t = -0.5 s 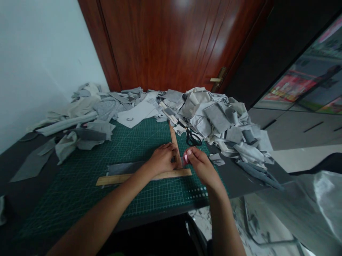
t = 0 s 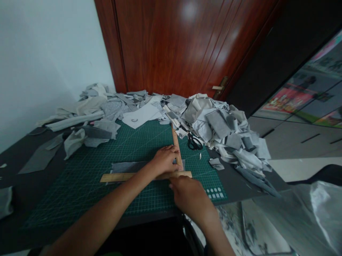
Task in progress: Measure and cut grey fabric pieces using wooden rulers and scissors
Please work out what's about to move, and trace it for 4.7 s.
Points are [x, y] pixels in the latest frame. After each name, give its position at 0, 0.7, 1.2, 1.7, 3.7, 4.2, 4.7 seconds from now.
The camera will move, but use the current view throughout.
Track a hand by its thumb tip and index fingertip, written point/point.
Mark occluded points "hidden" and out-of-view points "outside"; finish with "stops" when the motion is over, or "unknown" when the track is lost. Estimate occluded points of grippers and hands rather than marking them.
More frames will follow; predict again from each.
wooden ruler: [146, 176] [145, 176] [144, 176] hidden hidden hidden [157, 180]

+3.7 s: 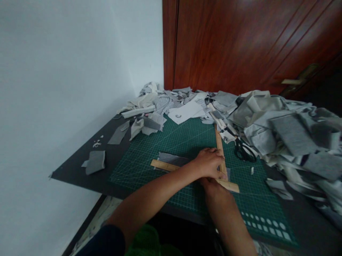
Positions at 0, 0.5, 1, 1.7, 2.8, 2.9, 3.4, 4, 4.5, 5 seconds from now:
wooden ruler: hidden hidden [193, 176] [189, 172] [187, 171] [187, 172] [189, 174] stops
left hand: [225, 178]/[223, 164] [225, 178]/[223, 165] [225, 178]/[223, 165] [222, 172]/[223, 161] [199, 150]/[198, 146] [186, 151]/[185, 148] [173, 161]/[173, 158] stops

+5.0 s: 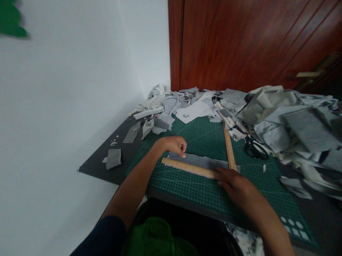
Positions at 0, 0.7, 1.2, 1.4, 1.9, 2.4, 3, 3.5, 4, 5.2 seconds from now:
wooden ruler: [229, 146] [229, 146] [229, 146] [229, 146] [229, 146] [229, 146] [229, 145] [240, 145] [243, 143] [176, 154]
left hand: [183, 158]/[182, 155] [208, 152]/[203, 154] [203, 162]/[205, 164] [203, 167]/[205, 163] [201, 185]/[200, 167] [207, 189]/[201, 168] [216, 201]/[201, 169] [213, 195]/[200, 166] [212, 195]/[201, 166] unknown
right hand: [221, 180]/[214, 170] [211, 177]/[206, 176] [213, 175]/[204, 167] [212, 175]/[205, 169] [212, 175]/[207, 171] [213, 178]/[208, 176] [230, 164]/[233, 164] [257, 167]/[258, 168] [257, 160]/[261, 169] [164, 166]/[175, 176]

